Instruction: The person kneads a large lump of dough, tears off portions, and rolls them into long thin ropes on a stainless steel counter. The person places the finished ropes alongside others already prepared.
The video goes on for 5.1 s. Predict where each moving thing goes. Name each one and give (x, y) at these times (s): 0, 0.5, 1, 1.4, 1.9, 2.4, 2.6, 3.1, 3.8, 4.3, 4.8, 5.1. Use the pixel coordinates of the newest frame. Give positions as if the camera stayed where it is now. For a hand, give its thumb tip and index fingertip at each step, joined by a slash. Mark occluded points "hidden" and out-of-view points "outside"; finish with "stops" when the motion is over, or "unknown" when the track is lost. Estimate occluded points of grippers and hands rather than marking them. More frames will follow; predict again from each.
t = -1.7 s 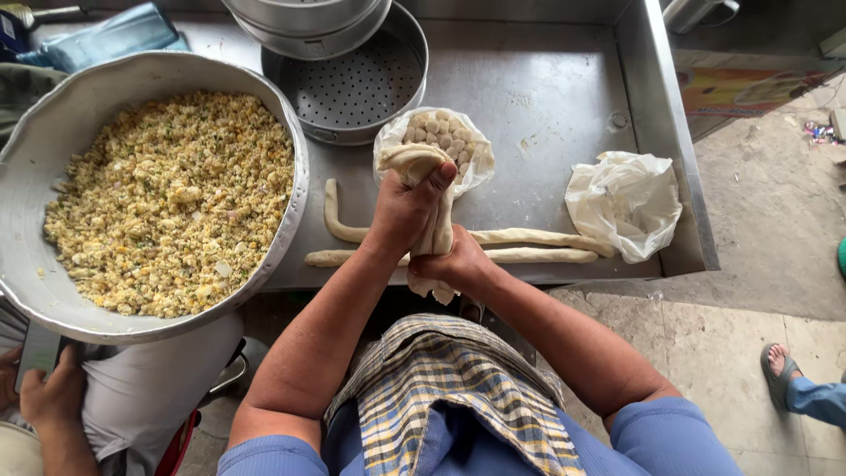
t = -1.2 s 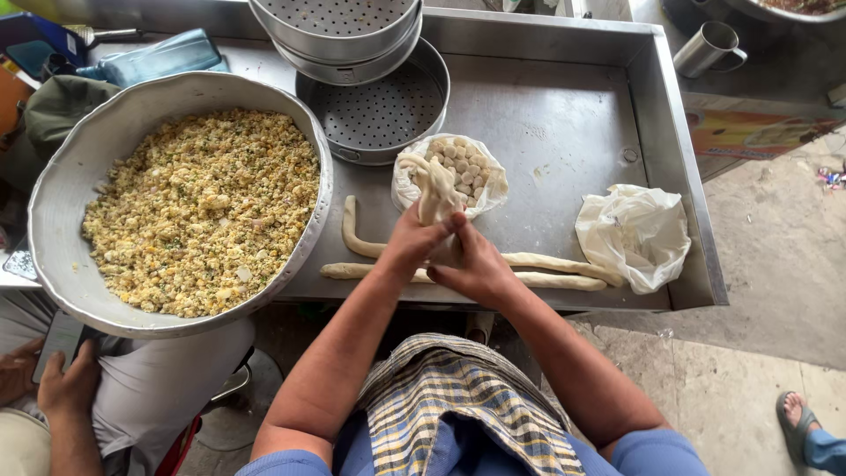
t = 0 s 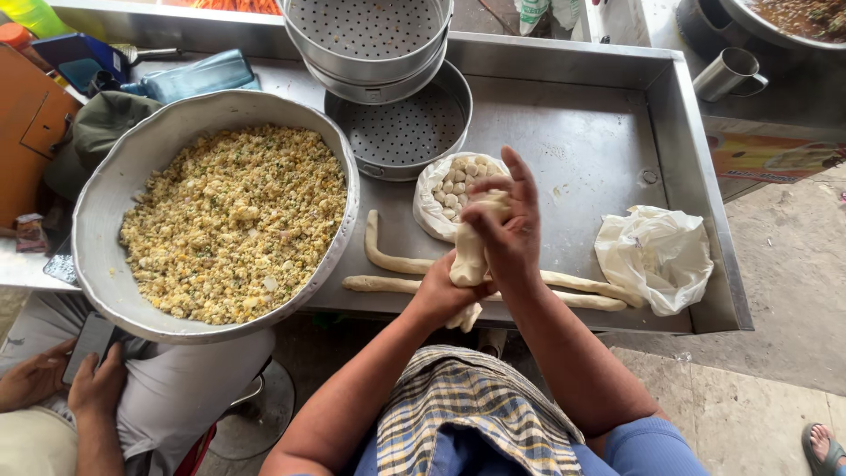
large piece of pale dough: (471, 254) (476, 273) (474, 259) (465, 264) (477, 227) (466, 229) (468, 226) (449, 232) (484, 217) (475, 239) (503, 224) (496, 233)
left hand: (492, 291)/(486, 259) (492, 292)/(494, 290) (481, 301)/(499, 280) (465, 303)/(483, 302) (467, 286)/(487, 260) (450, 292)/(472, 293) (454, 274)/(471, 285) (450, 293)/(460, 298) (461, 305)/(471, 253) (482, 314)/(487, 291) (479, 300)/(486, 260) (507, 295)/(508, 304)
right hand: (473, 214)/(505, 153) (480, 220)/(470, 205) (464, 211)/(486, 157) (485, 243)/(455, 197) (464, 192)/(493, 147) (484, 198)/(452, 166) (459, 238)/(447, 199) (447, 263)/(442, 192) (475, 255)/(483, 200) (465, 282)/(455, 243) (510, 273)/(505, 200) (474, 270)/(472, 222)

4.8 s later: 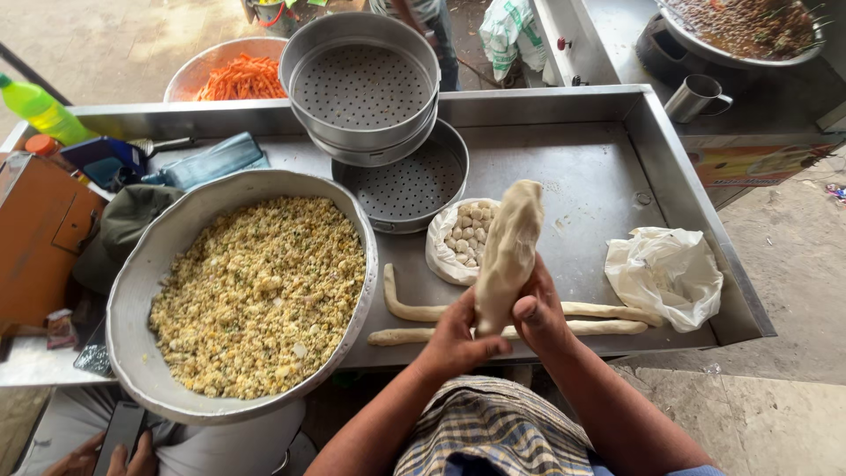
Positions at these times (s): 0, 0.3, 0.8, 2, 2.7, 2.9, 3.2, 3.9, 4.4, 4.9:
large piece of pale dough: (508, 258) (502, 267) (545, 228) (576, 230) (582, 229) (589, 232) (593, 235) (623, 242) (615, 237) (610, 247)
left hand: (497, 336)/(497, 294) (523, 326)/(525, 334) (549, 308)/(540, 280) (594, 284)/(575, 295) (599, 283)/(581, 287) (592, 260)/(586, 259) (602, 262)/(594, 281) (613, 273)/(603, 278) (611, 253)/(606, 261) (600, 250)/(595, 252)
right hand: (523, 307)/(505, 234) (487, 308)/(477, 260) (566, 235)/(529, 204) (593, 231)/(557, 209) (607, 223)/(562, 195) (635, 205)/(580, 165) (613, 231)/(579, 187) (657, 237)/(622, 209) (644, 218)/(617, 186) (639, 207)/(607, 186)

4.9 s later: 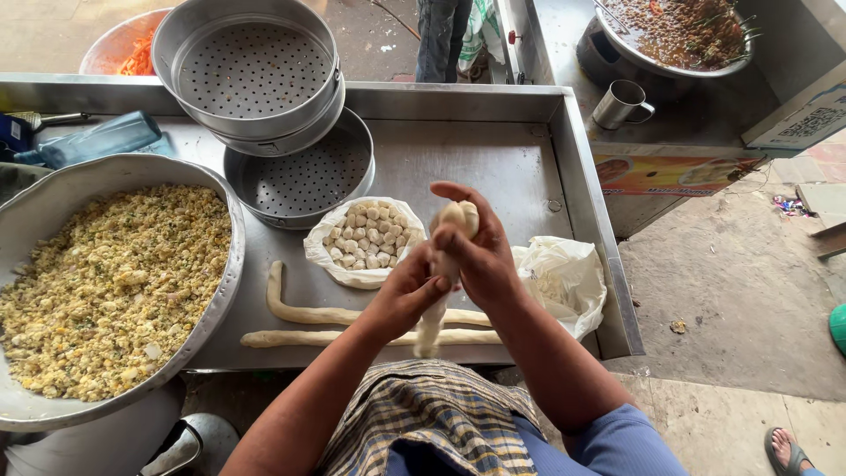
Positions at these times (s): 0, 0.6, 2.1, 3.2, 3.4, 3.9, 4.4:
large piece of pale dough: (444, 268) (446, 266) (450, 267) (454, 247) (455, 245) (461, 241) (457, 250)
left hand: (446, 269)/(450, 268) (453, 280)/(457, 257) (459, 274)/(460, 279) (464, 275)/(466, 282) (446, 271)/(457, 293) (466, 257)/(473, 248) (469, 264)/(476, 243)
right hand: (447, 234)/(437, 205) (447, 230)/(438, 203) (448, 240)/(433, 236) (483, 164)/(445, 151) (499, 169)/(443, 181) (473, 190)/(452, 190) (464, 192)/(452, 188)

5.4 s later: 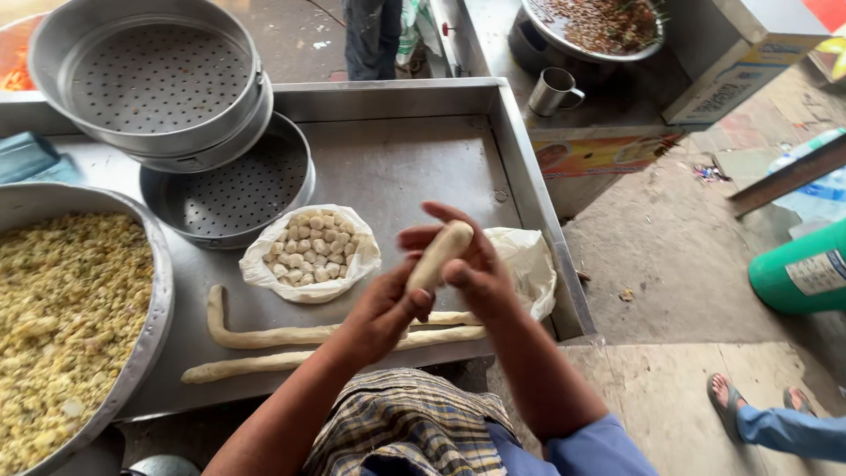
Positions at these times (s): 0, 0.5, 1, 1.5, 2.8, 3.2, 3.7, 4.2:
large piece of pale dough: (431, 267) (386, 276) (395, 290) (407, 286) (423, 275) (417, 262) (438, 253) (453, 256)
left hand: (425, 292)/(437, 287) (410, 307)/(417, 306) (409, 294)/(418, 305) (422, 296)/(413, 258) (445, 331)/(435, 328) (420, 307)/(428, 335) (447, 344)/(439, 344) (453, 350)/(446, 334)
right hand: (463, 275)/(439, 223) (384, 281)/(366, 216) (402, 276)/(370, 241) (405, 231)/(398, 200) (426, 242)/(408, 240) (405, 287)/(389, 270) (432, 252)/(414, 261) (454, 238)/(431, 242)

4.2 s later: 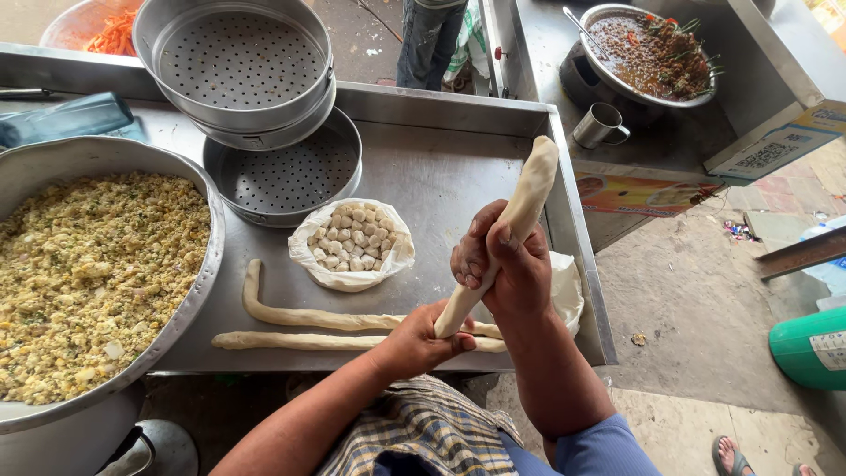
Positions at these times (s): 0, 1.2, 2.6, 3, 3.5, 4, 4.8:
large piece of pale dough: (494, 251) (520, 260) (474, 269) (459, 248) (478, 247) (484, 249) (468, 237)
left hand: (476, 344)/(470, 329) (460, 336)/(456, 327) (474, 316)/(461, 350) (462, 309)/(459, 300) (477, 314)/(473, 289) (482, 302)/(482, 308) (455, 294)/(465, 255)
right hand: (507, 228)/(481, 231) (581, 215)/(551, 214) (502, 265)/(444, 250) (452, 271)/(441, 225) (473, 234)/(464, 203) (488, 249)/(472, 216) (511, 252)/(472, 170)

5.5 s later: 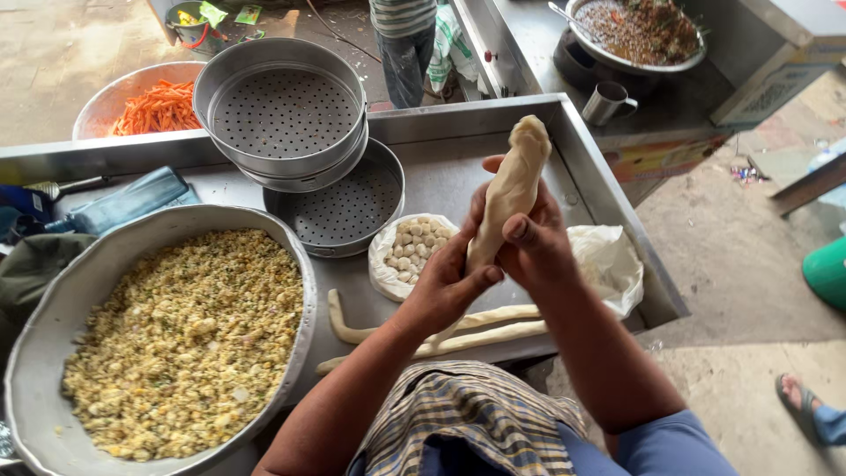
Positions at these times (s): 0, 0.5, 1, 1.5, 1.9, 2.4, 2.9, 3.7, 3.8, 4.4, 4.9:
large piece of pale dough: (492, 227) (494, 271) (488, 262) (483, 259) (469, 249) (471, 252) (470, 266) (461, 249) (455, 247) (447, 261) (443, 292)
left hand: (492, 273)/(491, 252) (482, 292)/(496, 302) (484, 295)/(479, 316) (495, 293)/(483, 312) (477, 257)/(486, 261) (474, 253)/(486, 254) (492, 258)/(484, 289) (465, 267)/(476, 239) (468, 254)/(473, 249) (455, 267)/(462, 244) (457, 270)/(460, 281)
right hand: (511, 219)/(494, 170) (501, 230)/(494, 197) (473, 235)/(467, 231) (474, 227)/(458, 209) (477, 188)/(483, 156) (495, 155)/(474, 159) (493, 180)/(471, 180) (479, 168)/(455, 148) (458, 191)/(451, 150) (451, 203)/(447, 180) (468, 195)/(443, 217)

